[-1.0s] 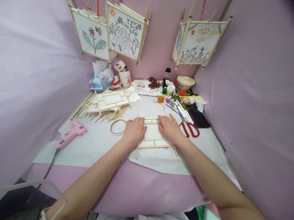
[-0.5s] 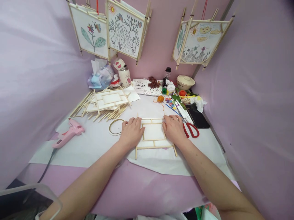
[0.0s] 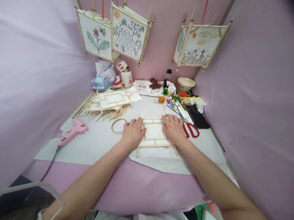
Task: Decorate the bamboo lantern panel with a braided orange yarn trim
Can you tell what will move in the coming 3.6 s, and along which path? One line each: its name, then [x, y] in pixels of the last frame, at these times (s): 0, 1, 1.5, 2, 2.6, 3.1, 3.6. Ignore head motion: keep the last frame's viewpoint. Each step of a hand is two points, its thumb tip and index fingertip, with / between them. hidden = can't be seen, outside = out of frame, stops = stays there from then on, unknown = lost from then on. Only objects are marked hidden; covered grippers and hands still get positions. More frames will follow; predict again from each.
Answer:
cream flip-top thermos bottle: [127, 77] [127, 77] [127, 77] [126, 78] [124, 79] [132, 92] [133, 127]
left hand: [144, 128]/[144, 120] [144, 128]/[143, 120] [147, 131]/[142, 120] [149, 132]/[142, 121] [149, 132]/[142, 121] [123, 101]/[100, 85] [130, 133]/[123, 105]
right hand: [165, 124]/[163, 117] [165, 123]/[162, 119] [132, 88]/[137, 82] unknown

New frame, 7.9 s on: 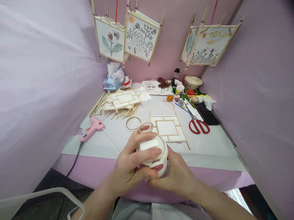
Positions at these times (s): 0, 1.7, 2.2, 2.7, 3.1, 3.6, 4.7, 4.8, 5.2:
cream flip-top thermos bottle: [153, 155] [138, 80] [136, 79] [135, 78] [136, 75] stops
left hand: [156, 177]/[161, 153] [142, 131]/[138, 121] [146, 131]/[142, 121] [147, 131]/[144, 122] [145, 129]/[143, 120] [154, 134]/[156, 128] [153, 122]/[148, 114] [153, 125]/[149, 119] [153, 126]/[150, 119]
right hand: [150, 180]/[152, 149] [134, 83]/[139, 77] unknown

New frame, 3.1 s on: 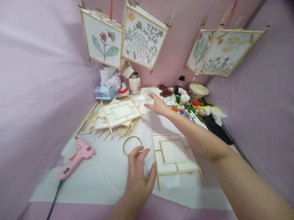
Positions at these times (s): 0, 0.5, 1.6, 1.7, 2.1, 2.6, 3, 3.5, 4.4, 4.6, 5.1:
bamboo lantern panel with white paper: [174, 152] [174, 152] [174, 152] [174, 156] [175, 156] [179, 165] [180, 165] [178, 165] [178, 168] stops
left hand: [150, 163]/[148, 151] [162, 167]/[163, 156] [158, 147]/[152, 136] [159, 150]/[152, 141] [158, 151]/[153, 141] [187, 135]/[188, 135] [187, 137]/[188, 139] [183, 136]/[185, 135] [185, 139]/[184, 140] stops
right hand: [145, 105]/[148, 94] [194, 150]/[190, 143] [192, 139]/[187, 135] [193, 140]/[187, 140] [193, 141]/[189, 137] [194, 146]/[192, 143] [196, 149]/[195, 145] [192, 149]/[191, 145] [193, 151]/[193, 147] stops

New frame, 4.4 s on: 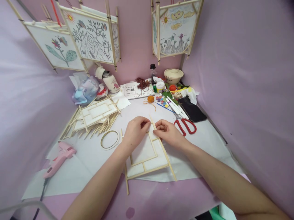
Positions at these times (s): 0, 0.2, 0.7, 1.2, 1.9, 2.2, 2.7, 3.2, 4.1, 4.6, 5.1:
bamboo lantern panel with white paper: [144, 150] [144, 150] [143, 150] [141, 144] [135, 155] [134, 156] [135, 156] [139, 159] [121, 188] [120, 195] [122, 192]
left hand: [149, 123]/[150, 125] [149, 123]/[150, 125] [149, 123]/[150, 125] [123, 123]/[115, 118] [119, 136]/[124, 133] [119, 136]/[124, 133] [120, 136]/[124, 133] [121, 139]/[130, 135] [128, 149]/[133, 132] [130, 153]/[133, 133] [130, 151]/[133, 132]
right hand: [154, 132]/[155, 129] [154, 133]/[156, 129] [154, 133]/[156, 129] [157, 126]/[158, 123] [157, 124]/[159, 126] [158, 123]/[160, 127] [158, 125]/[160, 128] [162, 125]/[163, 128] [127, 146]/[123, 148] [128, 147]/[128, 149] [130, 146]/[128, 148]

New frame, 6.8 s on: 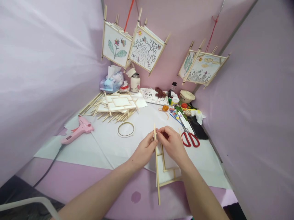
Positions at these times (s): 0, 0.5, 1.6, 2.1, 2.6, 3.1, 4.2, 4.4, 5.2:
bamboo lantern panel with white paper: [169, 160] [169, 160] [169, 159] [168, 159] [169, 158] [168, 154] [161, 149] [162, 150] [162, 151]
left hand: [160, 139]/[160, 128] [159, 139]/[159, 129] [158, 139]/[159, 129] [159, 139]/[158, 130] [160, 139]/[159, 129] [157, 139]/[157, 129] [150, 132]/[148, 130] [149, 133]/[146, 131] [162, 111]/[163, 107]
right hand: [159, 133]/[157, 135] [159, 135]/[157, 135] [160, 134]/[158, 135] [159, 135]/[157, 136] [159, 134]/[158, 137] [166, 132]/[166, 133] [171, 100]/[171, 103] [160, 109]/[160, 110] [174, 116]/[172, 116]

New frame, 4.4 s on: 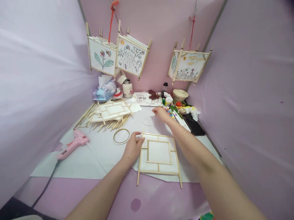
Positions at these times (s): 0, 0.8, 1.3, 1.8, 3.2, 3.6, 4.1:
orange yarn ball: [159, 109] [159, 109] [159, 109] [161, 109] hidden hidden [153, 118]
left hand: [144, 138]/[141, 135] [155, 113]/[156, 109] [149, 120]/[150, 121] [163, 114]/[165, 111] [161, 145]/[163, 147] [160, 140]/[159, 143] [167, 131]/[170, 126]
right hand: [153, 112]/[153, 112] [168, 117]/[167, 116] [170, 115]/[166, 112] [170, 114]/[167, 114] [177, 138]/[174, 137] [177, 137]/[174, 135] [176, 132]/[174, 126]

